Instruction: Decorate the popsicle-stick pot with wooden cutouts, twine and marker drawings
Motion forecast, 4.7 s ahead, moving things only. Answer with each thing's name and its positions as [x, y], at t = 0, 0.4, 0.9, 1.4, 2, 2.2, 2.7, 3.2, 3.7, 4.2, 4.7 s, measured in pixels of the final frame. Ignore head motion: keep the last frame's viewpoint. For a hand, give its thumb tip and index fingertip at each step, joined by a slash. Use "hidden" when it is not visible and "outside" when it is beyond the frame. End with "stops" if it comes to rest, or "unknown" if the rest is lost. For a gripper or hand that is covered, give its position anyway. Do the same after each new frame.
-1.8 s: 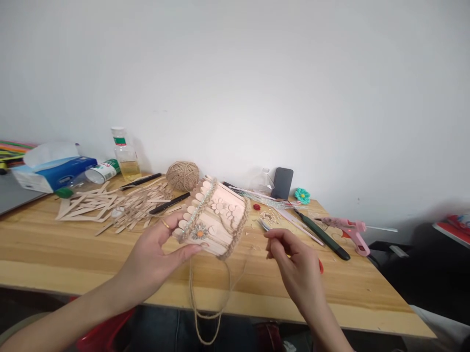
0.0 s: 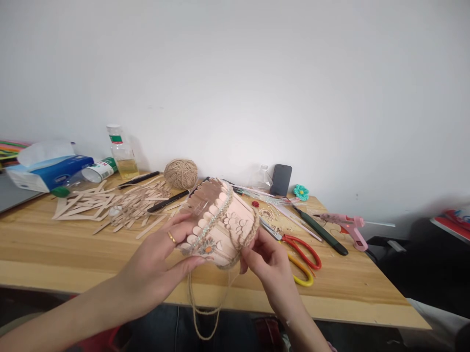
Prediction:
popsicle-stick pot with twine trim: [220, 223] [219, 222] [220, 221] [216, 220] [220, 221] [221, 222] [218, 221] [219, 219] [222, 233] [227, 228] [226, 228]
left hand: [202, 250]/[209, 232] [205, 253]/[208, 251] [208, 246]/[215, 231] [208, 249]/[208, 251] [213, 242]/[222, 227] [212, 243]/[220, 229] [210, 237]/[214, 205] [207, 232]/[218, 218] [199, 235]/[214, 225] [220, 228]/[207, 193] [225, 237]/[212, 199]
right hand: [240, 248]/[251, 255] [244, 247]/[254, 251] [243, 248]/[251, 248] [243, 247]/[251, 246] [243, 243]/[246, 247] [244, 247]/[247, 248] [260, 242]/[252, 243] [251, 247]/[248, 256] [228, 264]/[247, 206] [228, 247]/[249, 206] [228, 247]/[247, 206]

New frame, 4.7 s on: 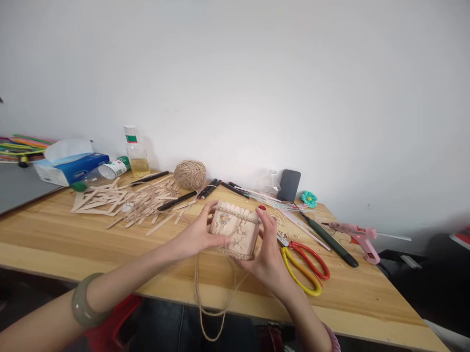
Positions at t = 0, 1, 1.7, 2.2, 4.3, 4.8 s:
popsicle-stick pot with twine trim: [235, 231] [233, 222] [232, 220] [230, 215] [209, 149] [211, 155]
left hand: [234, 239]/[221, 201] [221, 246]/[222, 193] [221, 243]/[224, 196] [221, 238]/[220, 193] [212, 167]/[191, 140] unknown
right hand: [235, 250]/[257, 210] [239, 243]/[251, 204] [240, 246]/[260, 205] [257, 232]/[255, 218] [248, 198]/[247, 203] [209, 182]/[207, 178]

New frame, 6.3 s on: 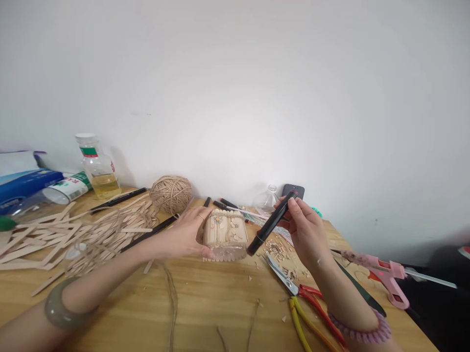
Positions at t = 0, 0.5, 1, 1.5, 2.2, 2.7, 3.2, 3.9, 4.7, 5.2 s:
black dual-tip marker: [272, 223] [260, 266] [239, 288] [277, 276] [275, 292] [270, 276] [246, 283] [290, 247] [276, 272] [323, 246]
black marker cap: [289, 199] [247, 228] [231, 285] [180, 247] [206, 257] [215, 258] [223, 278] [305, 211] [302, 241] [348, 233]
black marker cap: [254, 246] [273, 309] hidden hidden hidden hidden hidden [274, 281] [251, 303] [195, 242]
left hand: [216, 257]/[215, 206] [241, 239]/[252, 219] [233, 295]/[219, 278] [180, 247]/[170, 256] [204, 257]/[214, 256] [217, 262]/[224, 256] [229, 284]/[230, 279] [239, 240]/[246, 246] [267, 315]/[245, 333] [193, 240]/[185, 248]
right hand: [289, 198]/[278, 203] [254, 224]/[244, 244] [235, 295]/[231, 311] [277, 285]/[285, 301] [268, 294]/[261, 273] [258, 274]/[261, 265] [241, 291]/[237, 279] [285, 217]/[290, 236] [262, 244]/[264, 273] [308, 223]/[307, 246]

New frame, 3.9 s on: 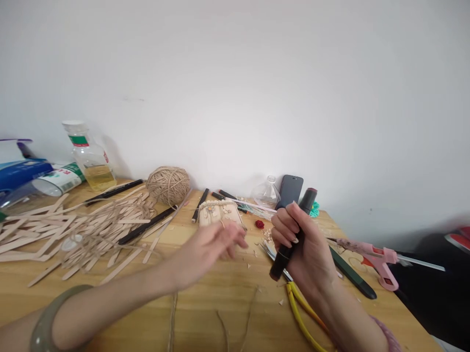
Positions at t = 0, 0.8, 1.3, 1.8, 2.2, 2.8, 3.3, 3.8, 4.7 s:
popsicle-stick pot with twine trim: [220, 216] [220, 216] [220, 216] [220, 216] [225, 222] [219, 229] [220, 233] [227, 231] [223, 230]
black dual-tip marker: [294, 235] [277, 259] [324, 233] [316, 225] [299, 212] [280, 229] [287, 230] [290, 234] [288, 237]
black marker cap: [309, 198] [304, 229] [351, 221] [348, 224] [329, 212] [312, 235] [319, 232] [326, 238] [322, 243]
black marker cap: [278, 268] [254, 289] [195, 231] [188, 235] [188, 235] hidden hidden hidden hidden
left hand: [240, 228]/[246, 235] [268, 299]/[246, 317] [193, 229]/[185, 238] [196, 201]/[199, 205] [221, 193]/[214, 210] [223, 207]/[209, 228] [226, 212]/[213, 227] [227, 213]/[210, 227] [226, 213]/[208, 229]
right hand: [288, 205]/[292, 224] [263, 232]/[265, 260] [310, 211]/[308, 234] [288, 217]/[291, 222] [264, 209]/[269, 211] [236, 222]/[242, 224] [245, 221]/[254, 226] [245, 220]/[253, 229] [241, 220]/[249, 228]

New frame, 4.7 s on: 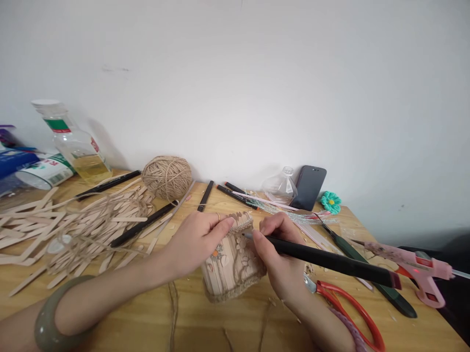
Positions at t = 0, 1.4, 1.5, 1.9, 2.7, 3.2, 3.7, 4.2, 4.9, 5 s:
black marker cap: [385, 278] [383, 273] [384, 273] [384, 273] [383, 269] [384, 267] stops

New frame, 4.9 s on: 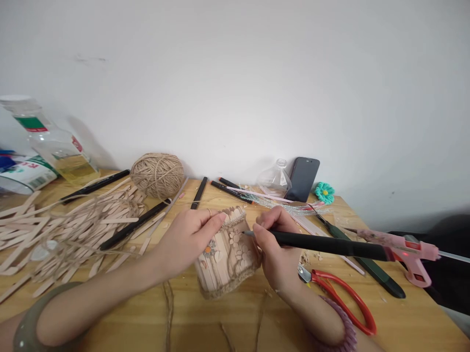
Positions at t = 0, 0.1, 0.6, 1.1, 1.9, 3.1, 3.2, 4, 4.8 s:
black marker cap: [377, 252] [378, 253] [378, 252] [378, 253] [381, 252] [376, 251] [376, 251] [381, 258] [380, 263]
right hand: [254, 222]/[265, 234] [254, 222]/[265, 234] [254, 223]/[266, 235] [251, 225]/[264, 236] [256, 224]/[267, 235] [251, 227]/[264, 238] [251, 227]/[264, 238] [259, 217]/[268, 228] [244, 228]/[255, 239]

